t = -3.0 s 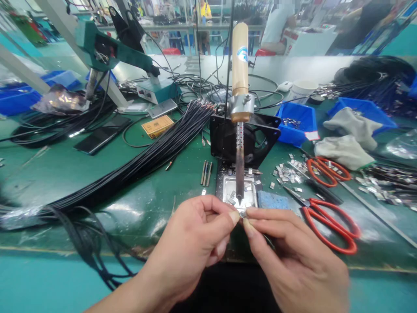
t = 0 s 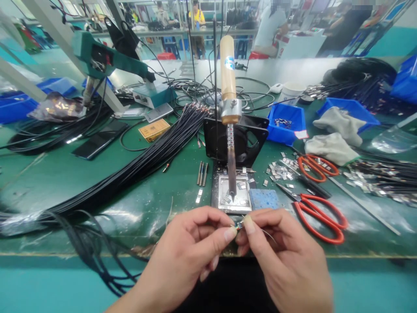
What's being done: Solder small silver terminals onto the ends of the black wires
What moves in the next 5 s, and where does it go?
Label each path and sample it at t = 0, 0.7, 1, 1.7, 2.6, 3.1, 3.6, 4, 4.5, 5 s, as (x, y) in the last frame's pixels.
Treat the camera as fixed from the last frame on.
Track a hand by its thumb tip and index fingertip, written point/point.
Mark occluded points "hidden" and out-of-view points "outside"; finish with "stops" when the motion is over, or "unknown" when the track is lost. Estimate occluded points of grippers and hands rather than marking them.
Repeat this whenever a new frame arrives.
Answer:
black cable with silver terminal: (238, 226) (238, 228) (238, 236) (236, 238) (238, 237) (239, 238) (239, 233) (238, 225) stops
thin solder wire: (266, 233) (266, 233) hidden hidden hidden hidden (248, 230) (248, 228) (243, 228) (243, 227)
left hand: (237, 225)/(234, 230) (240, 228)/(235, 237) (240, 234)/(234, 241) (247, 242)/(235, 247) (241, 235)/(233, 247) (240, 233)/(232, 243) (238, 228)/(231, 240) (237, 220)/(230, 232) stops
right hand: (247, 225)/(246, 229) (247, 226)/(246, 231) (253, 240)/(246, 235) (264, 251)/(241, 239) (248, 238)/(247, 253) (248, 240)/(247, 253) (257, 240)/(258, 243) (253, 236)/(250, 237) (250, 240)/(247, 240) (248, 240)/(246, 240)

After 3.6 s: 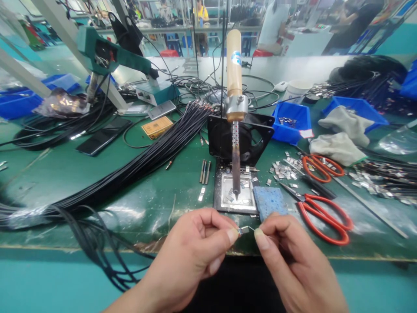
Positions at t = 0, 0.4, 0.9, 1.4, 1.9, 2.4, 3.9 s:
black cable with silver terminal: (242, 231) (241, 223) (238, 222) (238, 221) (239, 215) (239, 210) (238, 204)
thin solder wire: (251, 229) (251, 226) (246, 227) (246, 226) (245, 219) (243, 214) (261, 224)
left hand: (242, 226)/(233, 238) (241, 219)/(233, 230) (240, 219)/(230, 230) (239, 217)/(232, 229) (239, 212)/(233, 225) (240, 206)/(233, 217) (239, 199)/(232, 209)
right hand: (260, 239)/(261, 242) (256, 234)/(254, 235) (252, 238)/(250, 238) (251, 239)/(249, 239) (251, 229)/(248, 230) (249, 224)/(246, 222) (248, 215)/(243, 214)

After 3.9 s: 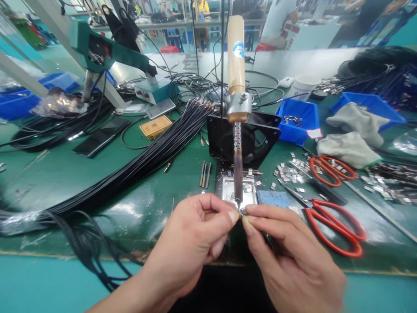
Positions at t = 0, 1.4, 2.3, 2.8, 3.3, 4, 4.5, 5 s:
black cable with silver terminal: (240, 213) (240, 212) (241, 209) (241, 212) (244, 241) (262, 288) (254, 289) (255, 283)
thin solder wire: (266, 237) (266, 235) (267, 232) (267, 235) (272, 243) (274, 255) (269, 296) hidden
left hand: (242, 207)/(234, 218) (242, 208)/(234, 219) (245, 206)/(235, 218) (242, 206)/(233, 220) (243, 235)/(238, 248) (256, 286)/(252, 293) (251, 284)/(250, 295) (248, 273)/(248, 290)
right hand: (252, 224)/(246, 225) (250, 226)/(247, 225) (252, 222)/(248, 220) (251, 227)/(250, 228) (257, 237)/(254, 241) (278, 268)/(279, 268) (261, 291)/(257, 296) (275, 280)/(259, 281)

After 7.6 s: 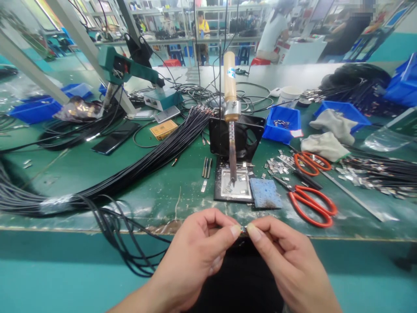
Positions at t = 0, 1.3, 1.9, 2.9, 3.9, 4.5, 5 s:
black cable with silver terminal: (243, 230) (237, 207) (233, 194) (233, 189) (233, 189) (233, 189) (238, 207)
thin solder wire: hidden (243, 210) (238, 197) (253, 205) (253, 204) (252, 204) (263, 213)
left hand: (243, 224)/(234, 234) (233, 201)/(231, 212) (230, 191)/(230, 201) (229, 187)/(230, 196) (230, 187)/(230, 196) (230, 187)/(229, 196) (237, 204)/(233, 217)
right hand: (249, 227)/(248, 244) (248, 218)/(247, 217) (244, 205)/(241, 204) (242, 198)/(239, 197) (242, 199)/(240, 197) (241, 200)/(241, 199) (247, 205)/(247, 210)

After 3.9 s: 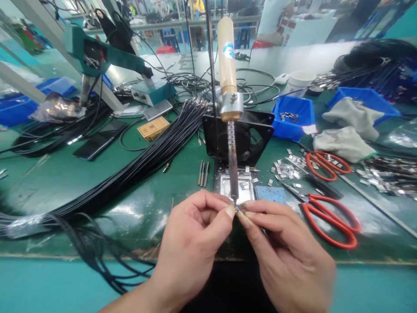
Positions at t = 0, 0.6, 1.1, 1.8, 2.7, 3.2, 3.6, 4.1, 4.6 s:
black cable with silver terminal: (236, 208) (235, 208) (242, 237) (260, 294) hidden hidden hidden hidden hidden
thin solder wire: (262, 230) (260, 229) (277, 248) hidden hidden hidden hidden hidden hidden
left hand: (232, 205)/(232, 217) (231, 205)/(231, 217) (242, 233)/(236, 250) outside/(265, 309) (142, 169)/(139, 158) (147, 149)/(145, 141) (159, 152)/(158, 144) unknown
right hand: (247, 221)/(245, 221) (246, 221)/(246, 224) (255, 235)/(254, 242) (301, 259)/(304, 251) (281, 236)/(280, 234) (282, 239)/(279, 238) (280, 239)/(277, 239) (288, 244)/(282, 243) (322, 282)/(319, 268)

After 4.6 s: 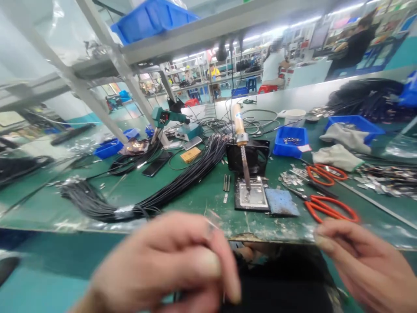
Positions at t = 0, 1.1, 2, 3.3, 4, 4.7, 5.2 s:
black cable with silver terminal: hidden (272, 251) (265, 232) (254, 207) (252, 199) (251, 196) (251, 195)
thin solder wire: hidden (280, 241) (275, 230) (261, 208) (270, 209) stops
right hand: (313, 236)/(316, 235) (276, 237)/(287, 260) (276, 230)/(280, 237) (268, 215)/(266, 214) (261, 206)/(258, 205) (260, 203)/(257, 202) (260, 203)/(256, 200)

